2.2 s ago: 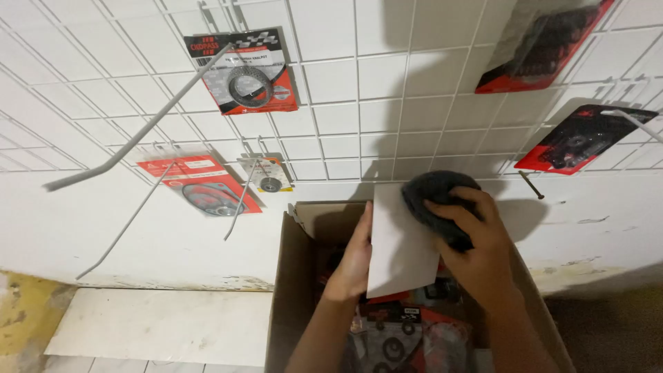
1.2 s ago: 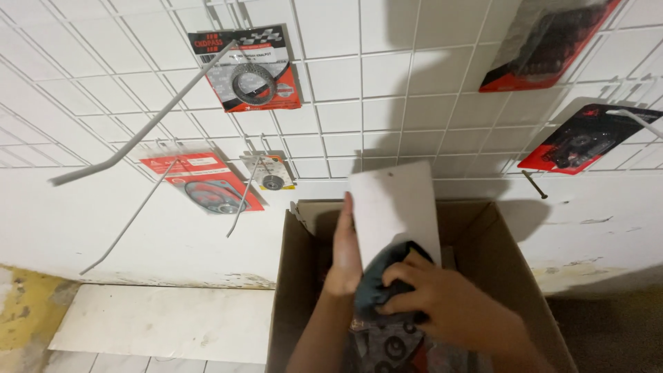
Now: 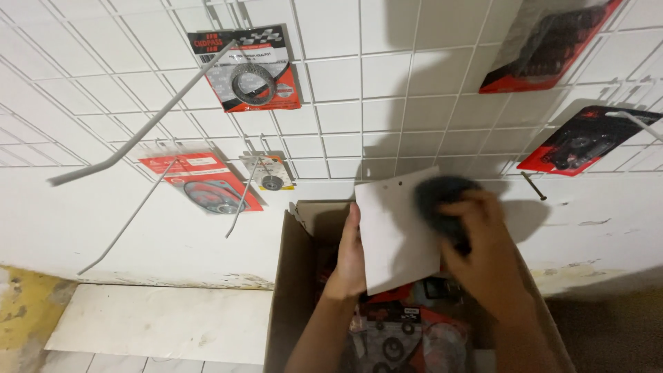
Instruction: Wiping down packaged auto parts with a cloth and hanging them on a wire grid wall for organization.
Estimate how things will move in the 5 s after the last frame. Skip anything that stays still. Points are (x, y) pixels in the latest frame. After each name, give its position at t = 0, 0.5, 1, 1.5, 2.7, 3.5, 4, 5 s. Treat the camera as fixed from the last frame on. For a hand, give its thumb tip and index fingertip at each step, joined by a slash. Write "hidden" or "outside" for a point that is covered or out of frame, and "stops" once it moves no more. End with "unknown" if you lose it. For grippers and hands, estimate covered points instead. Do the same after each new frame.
carded pack of black oil seals with white back: (400, 230) (414, 250) (411, 245) (406, 242) (405, 247) (407, 242) (416, 234) (416, 251)
dark gray cloth with yellow patch: (448, 209) (429, 221) (435, 216) (452, 206) (434, 220) (425, 213) (394, 241) (427, 222)
left hand: (353, 211)/(386, 197) (387, 230)/(395, 214) (382, 212)/(399, 187) (367, 207)/(401, 199) (380, 208)/(408, 196) (380, 223)/(414, 208) (397, 236)/(413, 214) (397, 229)/(435, 220)
right hand: (445, 245)/(446, 213) (417, 255)/(426, 230) (424, 249)/(430, 223) (439, 239)/(449, 211) (433, 262)/(424, 233) (415, 234)/(426, 195) (388, 268)/(382, 232) (414, 243)/(424, 200)

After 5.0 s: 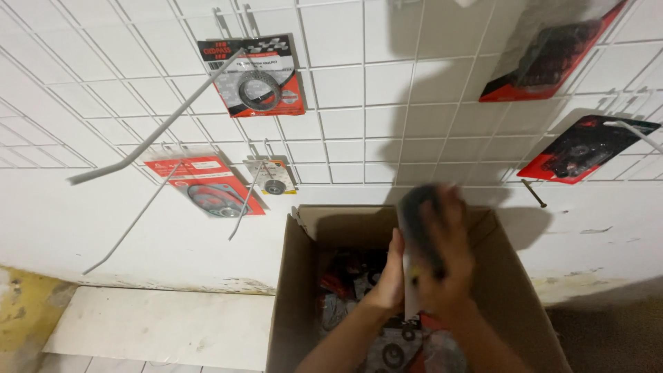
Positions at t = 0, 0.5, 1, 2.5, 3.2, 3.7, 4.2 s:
carded pack of black oil seals with white back: (414, 255) (417, 241) (381, 224) (342, 212) (355, 217) (378, 217) (390, 233)
dark gray cloth with yellow patch: (425, 226) (394, 239) (413, 217) (398, 246) (401, 242) (378, 259) (417, 220)
left hand: (396, 233)/(434, 224) (392, 238)/(414, 212) (335, 223)/(372, 201) (288, 220)/(327, 186) (298, 218)/(341, 180) (321, 227)/(366, 198) (348, 230)/(391, 205)
right hand: (412, 247)/(422, 204) (385, 274)/(379, 232) (403, 242)/(404, 202) (416, 288)/(377, 264) (420, 283)/(381, 247) (382, 298)/(349, 275) (408, 245)/(411, 206)

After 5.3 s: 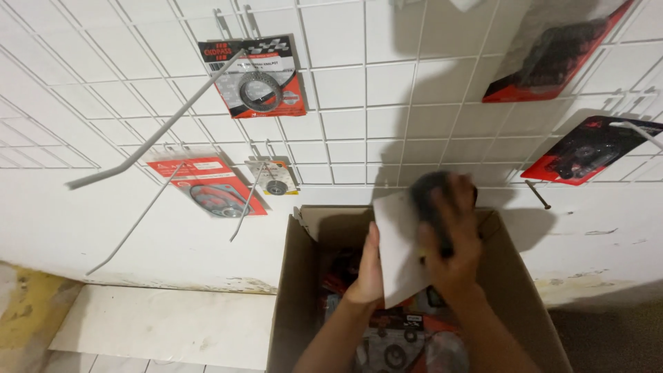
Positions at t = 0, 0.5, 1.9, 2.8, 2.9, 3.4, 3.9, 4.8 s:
carded pack of black oil seals with white back: (408, 245) (406, 251) (395, 257) (400, 253) (401, 262) (412, 259) (400, 245) (397, 254)
dark gray cloth with yellow patch: (438, 209) (441, 206) (390, 210) (427, 220) (417, 235) (394, 248) (404, 238) (433, 220)
left hand: (373, 229)/(408, 223) (370, 235)/(410, 219) (349, 222)/(395, 214) (361, 231)/(399, 217) (371, 238)/(404, 217) (376, 251)/(392, 220) (357, 240)/(388, 224) (359, 238)/(399, 209)
right hand: (416, 234)/(422, 199) (424, 226)/(435, 186) (368, 238)/(365, 195) (397, 247)/(406, 208) (395, 256)/(402, 217) (377, 270)/(375, 231) (383, 264)/(380, 234) (410, 241)/(419, 204)

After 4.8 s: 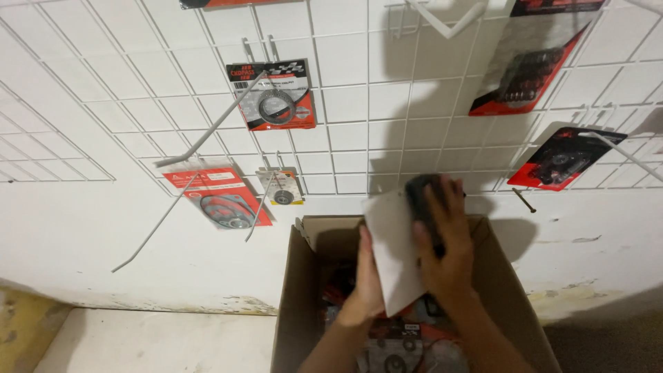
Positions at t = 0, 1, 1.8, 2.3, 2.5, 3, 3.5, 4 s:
carded pack of black oil seals with white back: (400, 247) (400, 245) (370, 227) (377, 225) (373, 231) (407, 238) (435, 238) (427, 234)
dark gray cloth with yellow patch: (432, 210) (416, 217) (396, 220) (360, 256) (401, 218) (400, 232) (499, 212) (442, 213)
left hand: (366, 231)/(400, 208) (363, 231)/(392, 213) (323, 226)/(362, 205) (332, 231)/(368, 218) (334, 236)/(369, 217) (387, 243)/(406, 220) (424, 250)/(390, 189) (409, 258)/(419, 222)
right hand: (412, 231)/(419, 196) (399, 239)/(402, 206) (382, 254)/(370, 221) (357, 283)/(345, 254) (387, 249)/(378, 218) (396, 256)/(399, 220) (474, 229)/(502, 204) (443, 241)/(439, 200)

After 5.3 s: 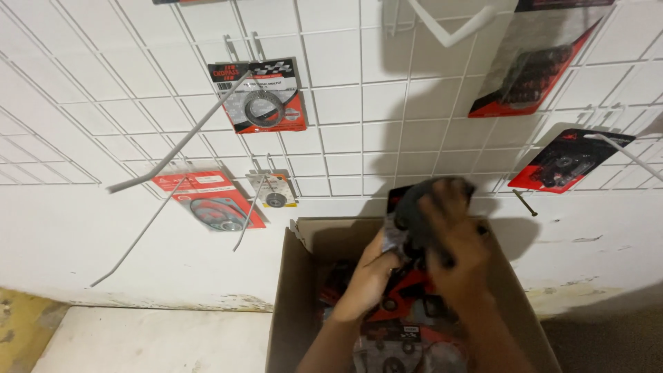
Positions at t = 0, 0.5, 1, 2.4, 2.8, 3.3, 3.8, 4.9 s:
carded pack of black oil seals with white back: (416, 245) (412, 237) (396, 225) (369, 216) (381, 223) (394, 231) (379, 224) (424, 248)
dark gray cloth with yellow patch: (431, 216) (436, 213) (402, 246) (431, 252) (438, 242) (418, 252) (428, 261) (413, 245)
left hand: (394, 266)/(409, 219) (388, 251)/(407, 219) (352, 224)/(400, 214) (337, 212)/(372, 198) (348, 218)/(380, 205) (360, 229)/(389, 214) (347, 223)/(374, 213) (391, 261)/(405, 261)
right hand: (429, 248)/(420, 204) (431, 246)/(423, 202) (409, 282)/(382, 248) (447, 306)/(396, 281) (443, 293)/(408, 262) (426, 297)/(392, 260) (455, 301)/(406, 270) (417, 279)/(393, 235)

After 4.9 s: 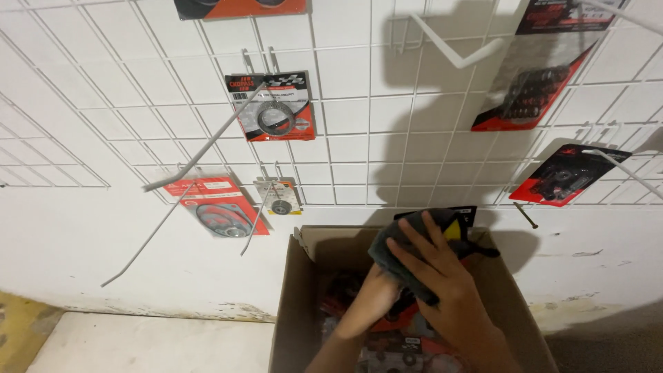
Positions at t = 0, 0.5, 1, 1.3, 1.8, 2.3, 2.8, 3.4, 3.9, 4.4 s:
carded pack of black oil seals with white back: (425, 254) (413, 256) (401, 250) (387, 242) (381, 232) (407, 244) (404, 243) (371, 229) (386, 236) (401, 242)
dark gray cloth with yellow patch: (414, 249) (427, 237) (436, 227) (420, 232) (398, 273) (425, 241) (416, 245) (429, 266) (433, 239) (413, 241)
left hand: (393, 266)/(406, 267) (388, 265)/(400, 266) (380, 261)/(395, 251) (355, 239)/(372, 232) (335, 232)/(367, 222) (370, 239)/(406, 222) (367, 232)/(398, 229) (327, 220)/(360, 213) (344, 222)/(379, 214) (363, 229)/(396, 222)
right hand: (419, 282)/(395, 239) (430, 278)/(405, 227) (439, 262)/(423, 213) (427, 270)/(409, 223) (409, 321)/(368, 278) (424, 285)/(398, 238) (419, 291)/(388, 248) (454, 314)/(398, 292) (438, 284)/(404, 250) (408, 281)/(383, 243)

